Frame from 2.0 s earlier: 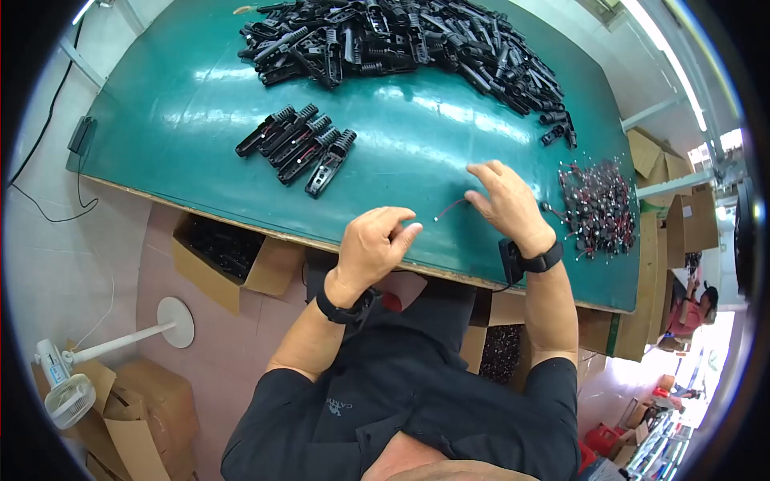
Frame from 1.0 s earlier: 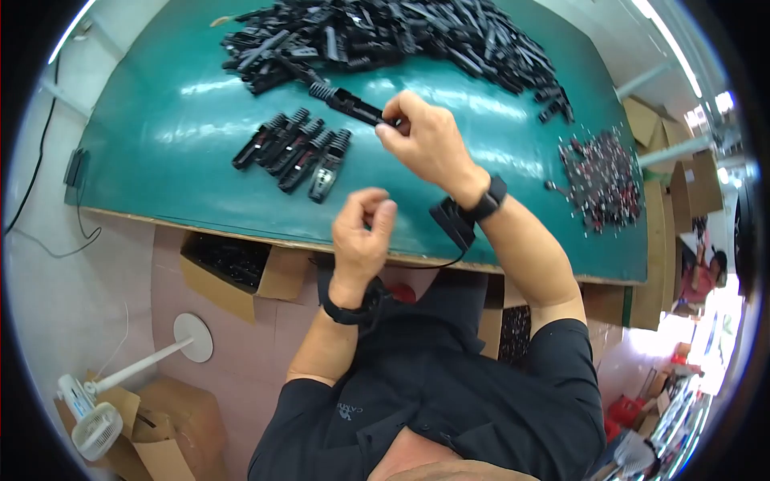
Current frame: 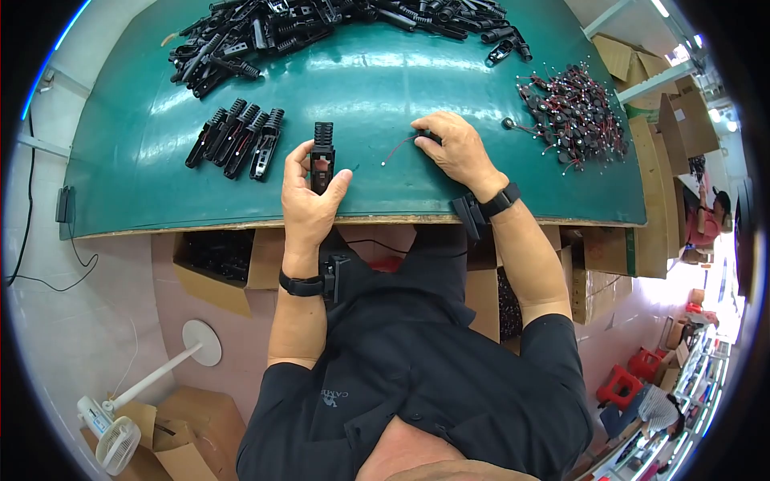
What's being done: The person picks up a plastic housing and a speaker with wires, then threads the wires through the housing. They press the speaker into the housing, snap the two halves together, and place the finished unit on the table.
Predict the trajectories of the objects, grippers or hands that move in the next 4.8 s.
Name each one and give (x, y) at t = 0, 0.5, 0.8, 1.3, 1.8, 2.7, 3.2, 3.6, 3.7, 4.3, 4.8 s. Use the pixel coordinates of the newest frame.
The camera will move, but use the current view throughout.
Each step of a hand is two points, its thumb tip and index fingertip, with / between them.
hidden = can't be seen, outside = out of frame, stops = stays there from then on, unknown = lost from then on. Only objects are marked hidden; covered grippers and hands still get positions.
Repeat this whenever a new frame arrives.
black plastic housing: (322, 158) (344, 169) (345, 177) (340, 188) (343, 191) (348, 191) (349, 190) (350, 189) (350, 188) (374, 186) (378, 190)
round black speaker with wires: (423, 135) (448, 127) (450, 158) (418, 215) (405, 209) (399, 207) (401, 220) (400, 221) (399, 221) (421, 173) (416, 172)
left hand: (346, 171)/(319, 145) (360, 184)/(341, 149) (362, 191)/(342, 158) (361, 195)/(336, 167) (362, 199)/(337, 169) (365, 199)/(346, 172) (366, 199)/(347, 169) (367, 199)/(349, 169) (367, 199)/(349, 168) (376, 203)/(366, 173) (378, 208)/(373, 176)
right hand: (421, 142)/(417, 125) (439, 135)/(447, 114) (440, 163)/(458, 142) (410, 211)/(428, 204) (403, 215)/(411, 211) (397, 212)/(405, 206) (399, 208)/(413, 202) (398, 209)/(410, 202) (398, 207)/(410, 200) (415, 183)/(422, 162) (414, 178)/(415, 163)

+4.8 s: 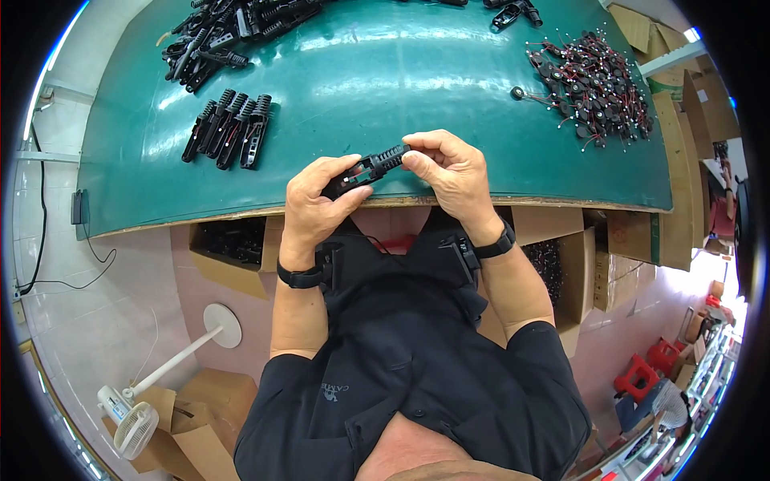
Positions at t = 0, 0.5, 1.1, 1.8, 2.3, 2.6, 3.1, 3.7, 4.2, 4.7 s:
black plastic housing: (366, 172) (364, 170) (358, 169) (357, 173) (358, 172) (356, 171) (331, 147) (269, 123) (287, 125) (287, 125)
black plastic housing: (224, 58) (224, 58) (224, 58) (224, 58) (224, 58) (224, 58) (224, 58) (224, 58) (224, 58) (258, 70)
right hand: (405, 157)/(405, 140) (398, 169)/(398, 139) (379, 187)/(395, 130) (356, 203)/(390, 109) (349, 200)/(380, 108) (354, 199)/(382, 107) (348, 184)/(366, 110) (294, 159)/(273, 131) (249, 77)/(246, 71) (303, 81)/(281, 77)

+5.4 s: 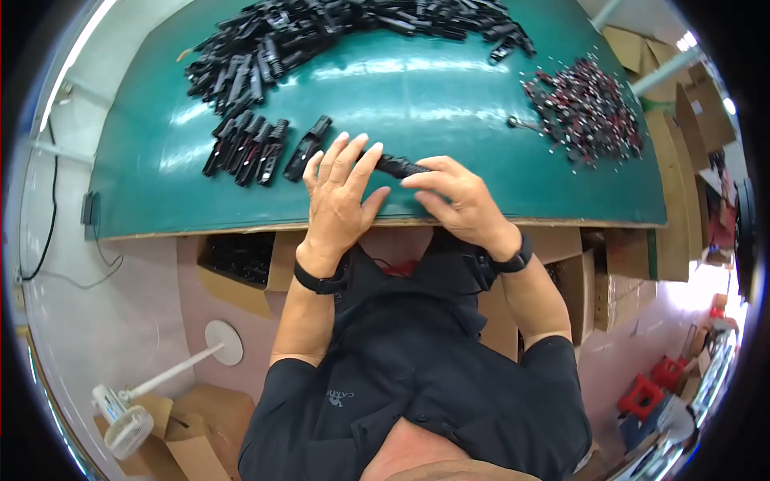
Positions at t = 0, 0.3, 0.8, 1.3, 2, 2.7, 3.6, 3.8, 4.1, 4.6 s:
black plastic housing: (397, 167) (390, 180) (369, 170) (369, 170) (370, 171) (366, 169) (359, 188) (360, 189) (362, 189) (367, 190)
round black speaker with wires: (513, 121) (513, 121) (510, 118) (505, 125) (476, 136) (459, 150) hidden hidden hidden hidden
left hand: (381, 186)/(375, 152) (386, 188)/(386, 166) (375, 178)/(363, 163) unknown
right hand: (423, 192)/(411, 177) (489, 149)/(488, 126) (508, 122)/(512, 112) (508, 127)/(501, 116) (477, 138)/(467, 131) (457, 160)/(451, 140) (432, 238)/(422, 218) (426, 241)/(413, 221) (423, 240)/(410, 219) (417, 232)/(406, 213)

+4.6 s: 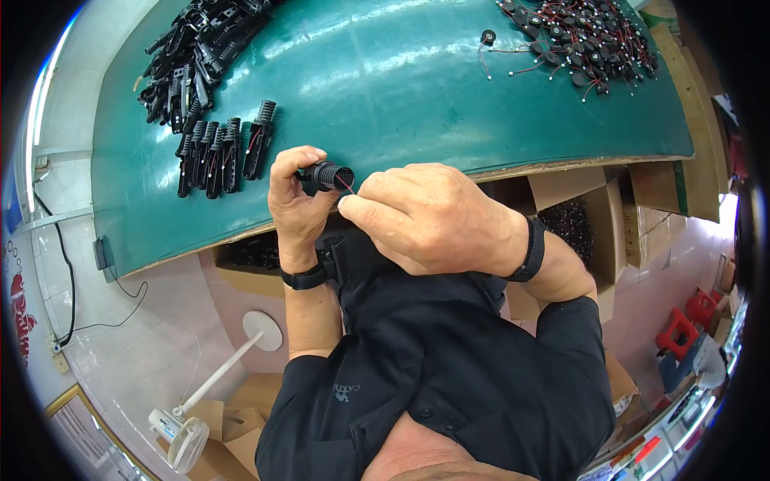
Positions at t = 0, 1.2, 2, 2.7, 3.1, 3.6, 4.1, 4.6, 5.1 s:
black plastic housing: (324, 177) (347, 164) (339, 159) (344, 163) (340, 165) (333, 165) (320, 151) (267, 137) (280, 144)
left hand: (351, 183)/(312, 159) (355, 180)/(330, 151) (354, 178)/(326, 155) (356, 180)/(332, 160) (351, 179)/(328, 159) (343, 177)/(322, 160) (332, 164)/(306, 148) (287, 165)/(260, 144) (293, 167)/(270, 146)
right hand: (382, 220)/(357, 206) (378, 162)/(367, 137) (362, 180)/(364, 122) (348, 185)/(359, 95) (326, 194)/(343, 98) (320, 188)/(338, 97) (320, 182)/(338, 102) (281, 128)/(262, 96) (195, 115)/(194, 114)

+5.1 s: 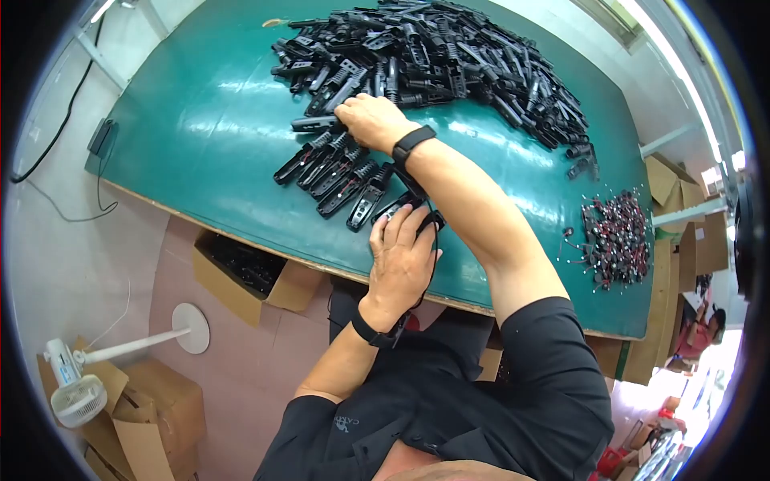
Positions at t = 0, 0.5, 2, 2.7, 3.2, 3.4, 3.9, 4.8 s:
black plastic housing: (344, 91) (436, 135) (514, 269) (507, 270) (518, 269) (520, 273) (529, 284) (509, 306)
round black speaker with wires: (568, 232) (568, 232) (570, 228) (560, 267) (554, 270) (568, 271) (581, 294) (539, 350)
left hand: (436, 254)/(435, 228) (440, 256)/(446, 227) (486, 269)/(481, 246) (483, 270)/(478, 247) (488, 267)/(488, 247) (488, 267)/(489, 252) (490, 277)/(494, 261) (479, 299)/(479, 284)
right hand: (350, 124)/(348, 122) (455, 161)/(451, 135) (568, 234)/(569, 223) (561, 267)/(553, 263) (554, 268)/(546, 263) (569, 270)/(561, 262) (568, 296)/(582, 279) (522, 357)/(546, 341)

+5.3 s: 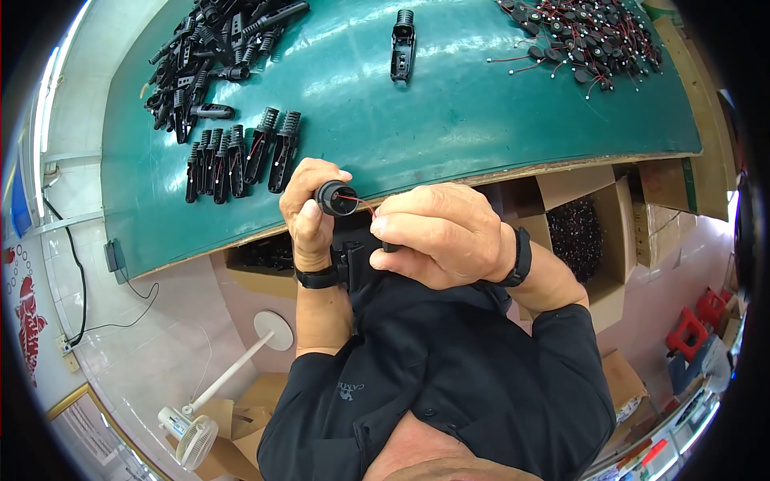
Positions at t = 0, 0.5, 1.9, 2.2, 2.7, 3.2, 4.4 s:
black plastic housing: (336, 197) (338, 197) (369, 162) (370, 163) (364, 161) (357, 161) (349, 161)
round black speaker with wires: (394, 247) (393, 244) (405, 144) (406, 146) hidden hidden hidden
left hand: (315, 206)/(341, 179) (318, 206)/(343, 179) (337, 160)/(350, 155) (337, 158)/(351, 156) (333, 154)/(346, 153) (326, 153)/(341, 152) (316, 152)/(336, 150)

